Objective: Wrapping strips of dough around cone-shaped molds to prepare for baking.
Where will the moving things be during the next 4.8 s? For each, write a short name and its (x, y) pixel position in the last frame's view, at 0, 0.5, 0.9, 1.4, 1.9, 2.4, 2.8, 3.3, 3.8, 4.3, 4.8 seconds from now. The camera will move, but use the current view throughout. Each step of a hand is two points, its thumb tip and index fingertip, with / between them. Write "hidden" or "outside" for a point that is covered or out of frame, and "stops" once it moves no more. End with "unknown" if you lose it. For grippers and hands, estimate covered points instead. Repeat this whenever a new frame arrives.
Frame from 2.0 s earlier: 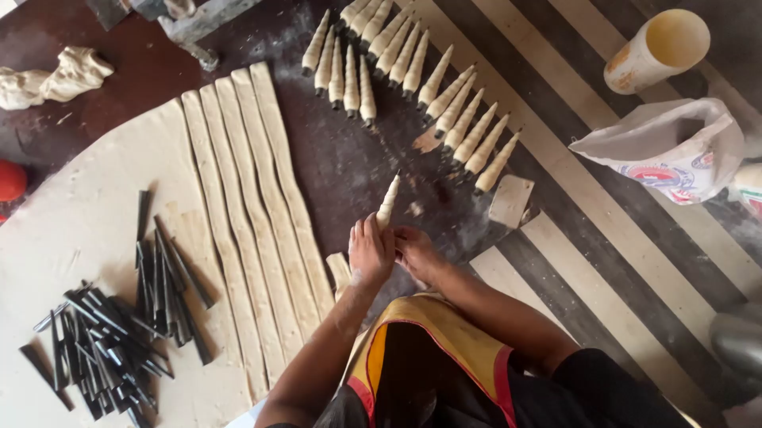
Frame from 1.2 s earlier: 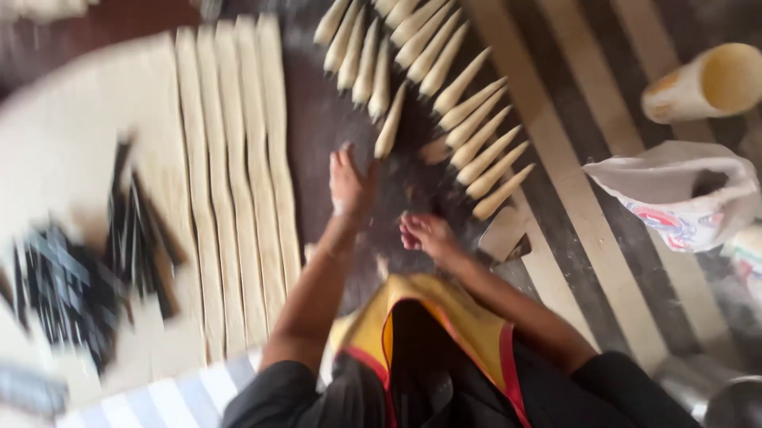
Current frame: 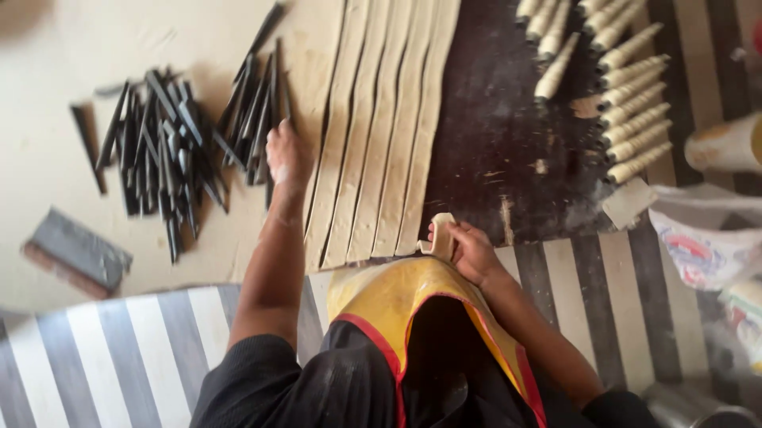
black metal cone mold: (283, 89) (402, 195) (457, 214) (450, 215) (453, 214) (440, 225) (439, 225) (463, 214) (465, 211) (475, 207) (468, 212)
short dough strip: (439, 238) (458, 225) (461, 242) (457, 230) (459, 229) (459, 228) (458, 227) (460, 233) (456, 233) (448, 234) (434, 238)
left hand: (301, 136)/(289, 118) (390, 210)/(396, 193) (428, 223)/(439, 202) (422, 226)/(425, 217) (420, 232)/(428, 228) (424, 229)/(436, 226) (418, 226)/(435, 229) (428, 225)/(433, 219) (426, 221)/(423, 218) (427, 215)/(428, 209) (429, 209)/(434, 204)
right hand: (452, 224)/(439, 221) (472, 206)/(460, 199) (466, 214)/(462, 200) (472, 200)/(465, 194) (476, 205)/(466, 191) (477, 200)/(467, 189) (474, 200)/(462, 186) (467, 207)/(461, 185) (468, 210)/(457, 191) (468, 214)/(457, 197) (470, 214)/(460, 200)

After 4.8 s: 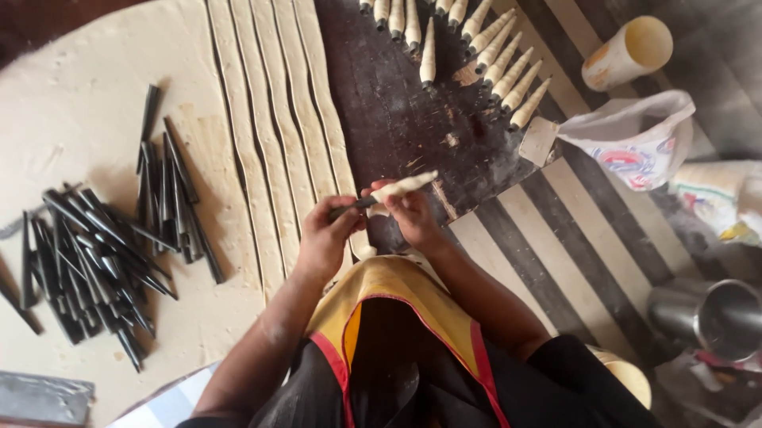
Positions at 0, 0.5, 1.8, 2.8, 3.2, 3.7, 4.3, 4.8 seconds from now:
black metal cone mold: (383, 195) (396, 191) (397, 174) (298, 144) (287, 133) (320, 133) (342, 165) (358, 175)
short dough strip: (363, 231) (362, 240) (389, 181) hidden hidden hidden hidden hidden
long dough strip: (331, 121) (331, 121) (331, 121) (373, 109) (354, 94) (342, 193) (330, 179) (320, 181)
left hand: (351, 206)/(353, 199) (356, 205)/(360, 201) (360, 204)/(357, 200) (286, 167)/(279, 156) (286, 153)/(278, 148) (322, 170)/(320, 166) (332, 203)/(325, 192) (336, 209)/(328, 196)
right hand: (389, 196)/(376, 187) (393, 198)/(382, 185) (380, 196)/(372, 181) outside (352, 72)/(351, 60) (346, 184)/(340, 173) (347, 194)/(341, 185) (354, 200)/(339, 176)

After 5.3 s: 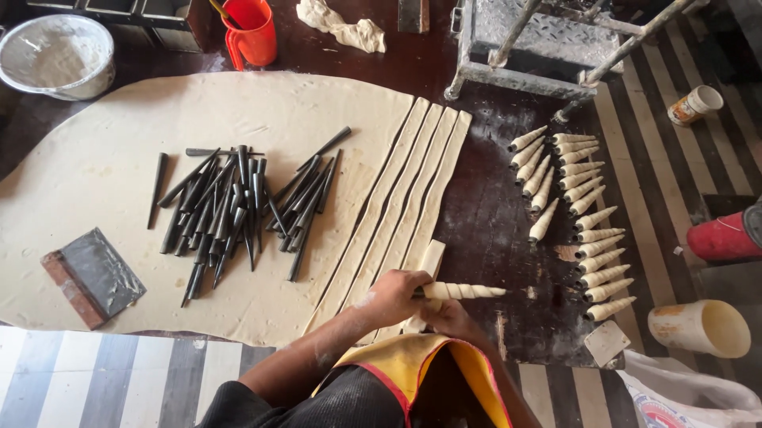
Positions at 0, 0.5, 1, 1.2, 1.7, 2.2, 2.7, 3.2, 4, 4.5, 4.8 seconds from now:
black metal cone mold: (457, 291) (454, 289) (446, 278) (444, 277) (446, 279) (452, 294) stops
long dough strip: (427, 266) (425, 264) (424, 267) (426, 263) (424, 265) (416, 288) (411, 298) (409, 304) (415, 295) (413, 298) (417, 289)
left hand: (423, 300)/(430, 286) (427, 302)/(427, 285) (425, 294)/(423, 277) (426, 290)/(423, 271) (420, 288)/(417, 275) (414, 299)/(414, 294) (412, 298)/(406, 292) (409, 297)/(401, 289) (407, 297)/(405, 298) stops
right hand: (423, 314)/(423, 309) (417, 310)/(415, 306) (417, 305)/(413, 309) (415, 302)/(406, 303) (421, 299)/(418, 293) (423, 303)/(414, 301) (420, 305)/(412, 301) (420, 307)/(413, 302) (430, 306)/(420, 294) stops

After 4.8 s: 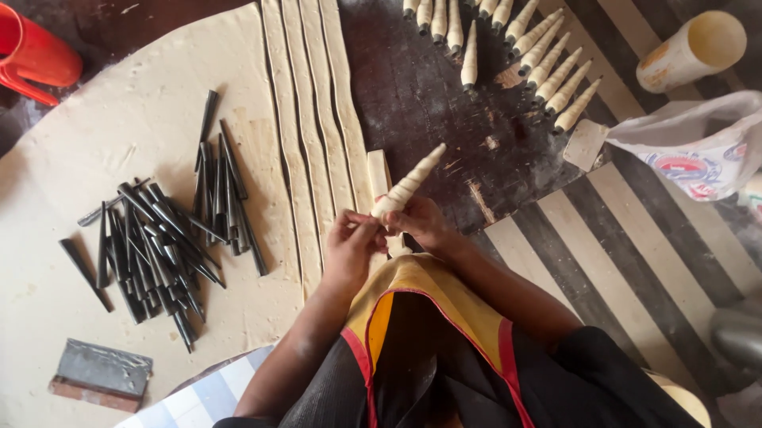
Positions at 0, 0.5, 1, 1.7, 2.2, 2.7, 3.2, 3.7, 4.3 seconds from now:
black metal cone mold: (407, 183) (403, 174) (414, 191) (428, 154) (547, 108) (541, 62) (509, 49) stops
black metal cone mold: (252, 244) (252, 244) (252, 244) (252, 244) (252, 244) (252, 244) (252, 244) (252, 244) (287, 227)
long dough strip: (382, 196) (382, 211) (377, 202) (381, 234) (381, 204) (381, 204) (381, 204) (385, 202) (405, 180)
left hand: (373, 222)/(368, 221) (365, 217)/(363, 217) (382, 224)/(364, 211) (392, 184)/(381, 175) (492, 153)/(479, 141) (500, 107)/(485, 91) (390, 200)/(376, 188) (306, 237)/(298, 233) (295, 244)/(288, 240)
right hand: (392, 214)/(383, 208) (387, 214)/(377, 214) (386, 229)/(378, 221) (408, 206)/(397, 186) (468, 172)/(459, 166) (526, 140)/(516, 133) (454, 173)/(449, 172) (397, 190)/(399, 187) (427, 156)/(415, 155)

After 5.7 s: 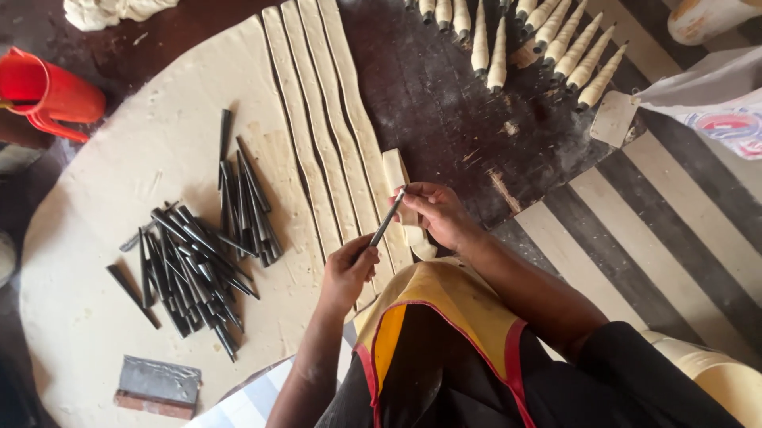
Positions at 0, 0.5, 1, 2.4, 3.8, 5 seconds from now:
black metal cone mold: (386, 221) (386, 245) (381, 225) (399, 211) (398, 209) (410, 202)
long dough strip: (404, 204) (406, 209) (404, 214) (409, 214) (404, 224) (395, 219)
left hand: (371, 248)/(374, 237) (370, 252)/(380, 241) (373, 250)/(381, 237) (382, 241)/(398, 238) (360, 228)/(369, 221) (369, 220)/(374, 218)
right hand: (408, 195)/(396, 193) (411, 191)/(402, 189) (414, 188)/(402, 184) (413, 196)/(402, 192) (405, 210)/(397, 198) (402, 216)/(393, 199)

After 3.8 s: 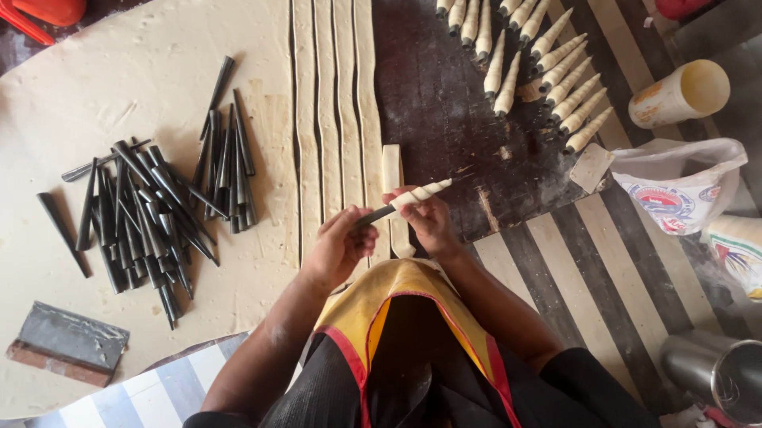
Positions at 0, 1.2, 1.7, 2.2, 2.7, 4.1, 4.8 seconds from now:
black metal cone mold: (399, 203) (415, 198) (429, 201) (426, 187) (421, 183) (361, 170) (451, 155)
long dough strip: (398, 220) (394, 212) (398, 213) (398, 213) (398, 215) (375, 196) (369, 192)
left hand: (355, 214)/(366, 209) (366, 208)/(371, 206) (380, 215)/(378, 211) (374, 208)/(375, 212) (371, 207)/(377, 211) (369, 197)/(353, 192) (449, 183)/(434, 161)
right hand: (403, 207)/(396, 193) (400, 211)/(394, 193) (404, 217)/(398, 198) (402, 213)/(394, 193) (397, 211)/(389, 191) (363, 216)/(360, 203) (438, 196)/(429, 185)

